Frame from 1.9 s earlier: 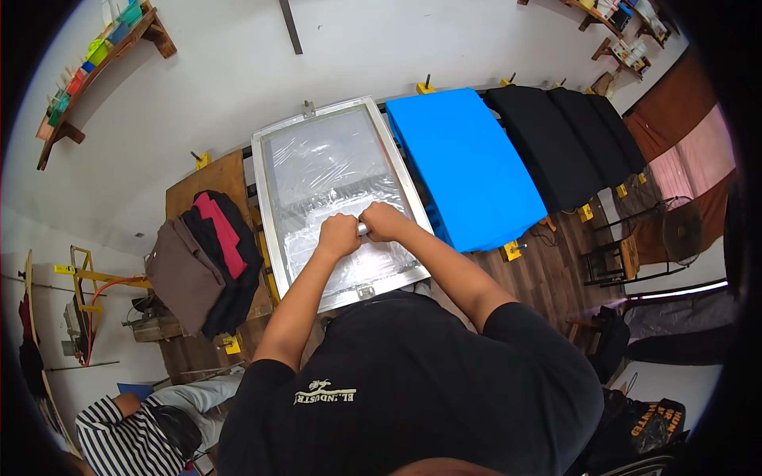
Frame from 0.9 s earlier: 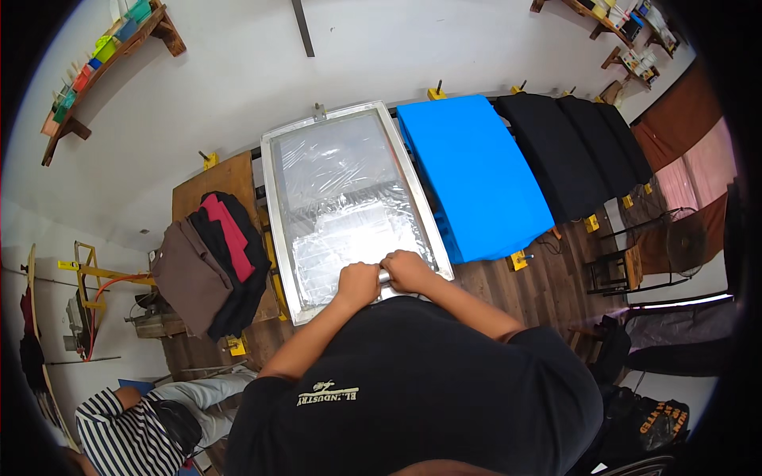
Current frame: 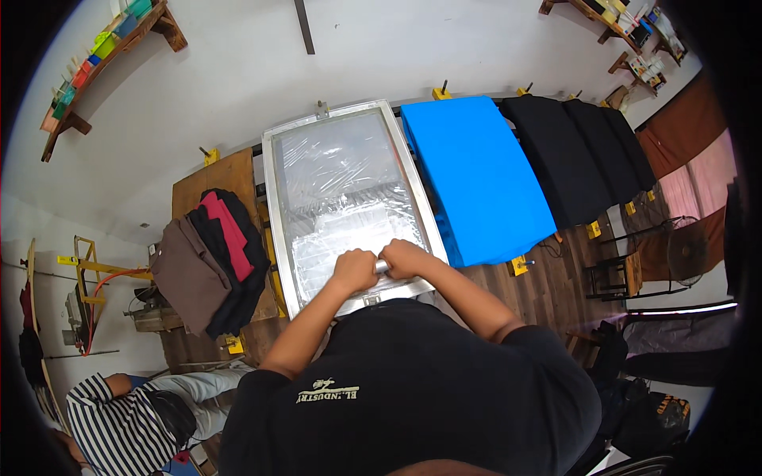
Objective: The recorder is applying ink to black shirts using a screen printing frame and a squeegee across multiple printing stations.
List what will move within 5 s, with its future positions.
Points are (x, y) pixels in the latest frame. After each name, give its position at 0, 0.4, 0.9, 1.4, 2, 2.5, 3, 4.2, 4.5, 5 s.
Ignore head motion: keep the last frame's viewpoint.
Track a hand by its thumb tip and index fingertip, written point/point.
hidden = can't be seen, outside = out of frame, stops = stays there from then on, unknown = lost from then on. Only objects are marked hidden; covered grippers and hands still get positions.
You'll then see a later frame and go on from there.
metal-handled squeegee: (381, 267) (381, 269) (370, 234) (381, 268) (383, 281) (372, 239) (383, 273) (383, 272) (384, 272) (375, 240)
left hand: (373, 273)/(369, 270) (371, 268)/(371, 265) (364, 240)/(358, 237) (373, 274)/(368, 272) (373, 282)/(370, 279) (363, 242)/(360, 239) (373, 278)/(369, 276) (373, 281)/(372, 278) (374, 281)/(371, 279) (365, 251)/(360, 246)
right hand: (393, 271)/(389, 267) (389, 266)/(385, 260) (381, 236)/(376, 231) (391, 273)/(388, 265) (393, 277)/(384, 267) (381, 239)/(376, 232) (393, 276)/(389, 269) (392, 280)/(393, 272) (393, 280)/(393, 272) (383, 250)/(380, 240)

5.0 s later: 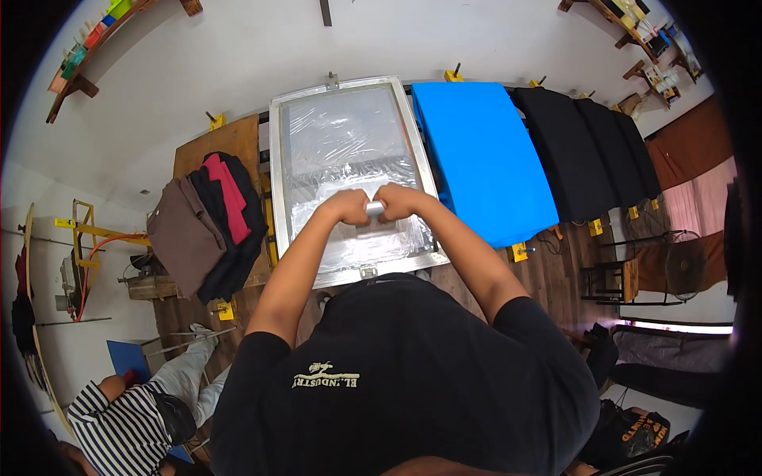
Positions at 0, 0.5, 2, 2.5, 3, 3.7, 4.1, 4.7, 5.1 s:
metal-handled squeegee: (375, 213) (382, 247) (379, 221) (379, 232) (380, 248) (373, 209) (379, 240) (380, 246) (373, 205)
left hand: (364, 223)/(360, 217) (369, 246)/(370, 244) (367, 226)/(366, 221) (368, 237)/(364, 233) (369, 247)/(369, 244) (363, 217)/(361, 213) (366, 249)/(366, 244) (370, 254)/(368, 249) (364, 213)/(360, 209)
right hand: (383, 223)/(380, 213) (392, 245)/(383, 234) (387, 227)/(382, 218) (391, 236)/(385, 228) (391, 247)/(383, 237) (382, 215)/(380, 206) (389, 249)/(384, 237) (392, 251)/(388, 240) (382, 211)/(381, 203)

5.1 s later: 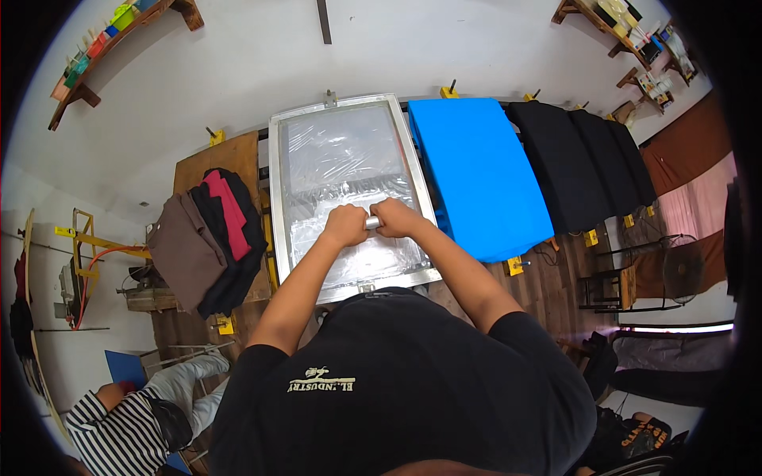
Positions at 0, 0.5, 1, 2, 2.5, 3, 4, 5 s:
metal-handled squeegee: (371, 223) (379, 251) (381, 268) (381, 278) (378, 282) (374, 284) (391, 296) (388, 314)
aluminum screen printing frame: (352, 196) (352, 196) (352, 196) (352, 196) (351, 197) (352, 196) (366, 192) (398, 200)
left hand: (363, 230)/(359, 226) (367, 261)/(366, 258) (371, 270)/(368, 268) (374, 288)/(372, 272) (320, 258)/(296, 245) (272, 254)/(280, 262) (265, 258)/(276, 262) (357, 167)/(369, 197)
right hand: (381, 229)/(380, 220) (389, 261)/(386, 251) (389, 271)/(385, 261) (385, 286)/(383, 269) (412, 246)/(422, 229) (425, 233)/(431, 240) (462, 233)/(460, 243) (464, 351)/(455, 348)

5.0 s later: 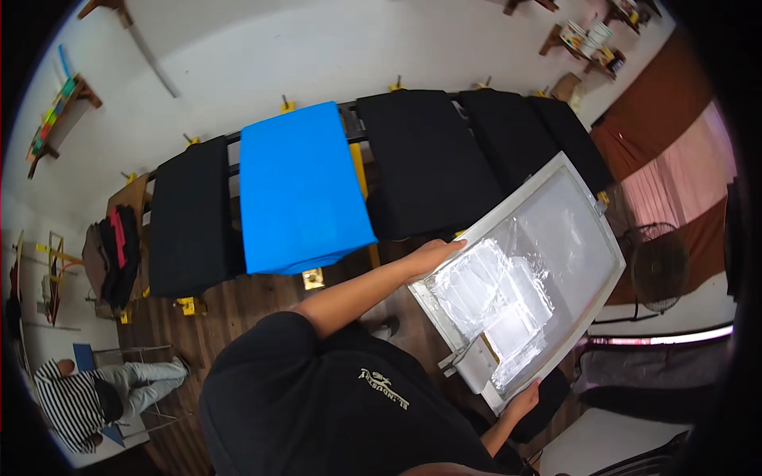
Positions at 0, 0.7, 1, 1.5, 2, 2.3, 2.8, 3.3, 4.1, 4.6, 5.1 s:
metal-handled squeegee: (476, 363) (452, 367) (454, 353) (445, 286) hidden hidden hidden hidden hidden hidden (429, 230)
aluminum screen printing frame: (524, 283) (512, 318) (501, 302) (459, 238) (415, 222) (407, 218) (402, 215) (393, 220) (389, 218) (383, 215) (417, 208)
left hand: (465, 241)/(465, 265) (477, 275)/(461, 283) (455, 270)/(444, 279) (408, 234)/(399, 242) (382, 218)/(376, 226) (375, 214)/(372, 225) (365, 212)/(363, 222) (373, 209)/(374, 216) (372, 216)/(368, 224) (375, 216)/(370, 218) (452, 250)/(445, 237)
right hand: (539, 378)/(526, 376) (494, 396)/(483, 398) (500, 371)/(490, 377) (487, 283)/(484, 292) (465, 235)/(467, 238) (454, 226)/(461, 223) (449, 225)/(457, 217) (444, 242)/(449, 226) (450, 240)/(449, 227) (450, 242)/(447, 227) (455, 267)/(459, 266)

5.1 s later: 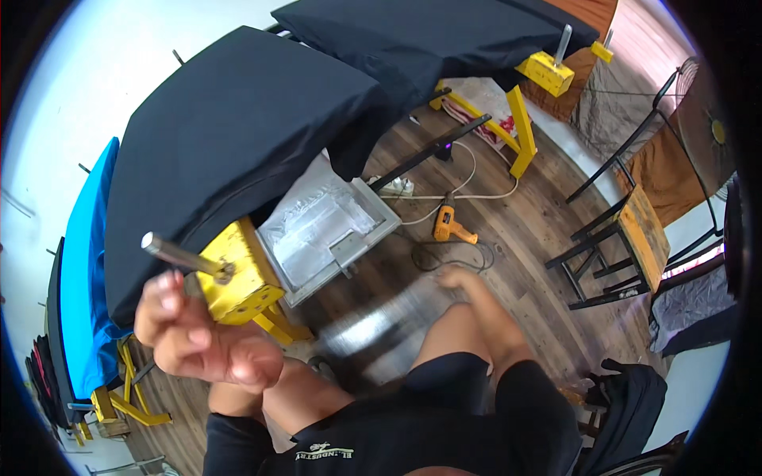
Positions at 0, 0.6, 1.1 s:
orange heat gun: (448, 226) (455, 218) (440, 255)
left hand: (238, 370)/(200, 328) (204, 337)/(205, 312) (254, 294)/(244, 288)
right hand: (430, 281)/(438, 274) (461, 244)/(472, 228) (441, 281)/(450, 270)

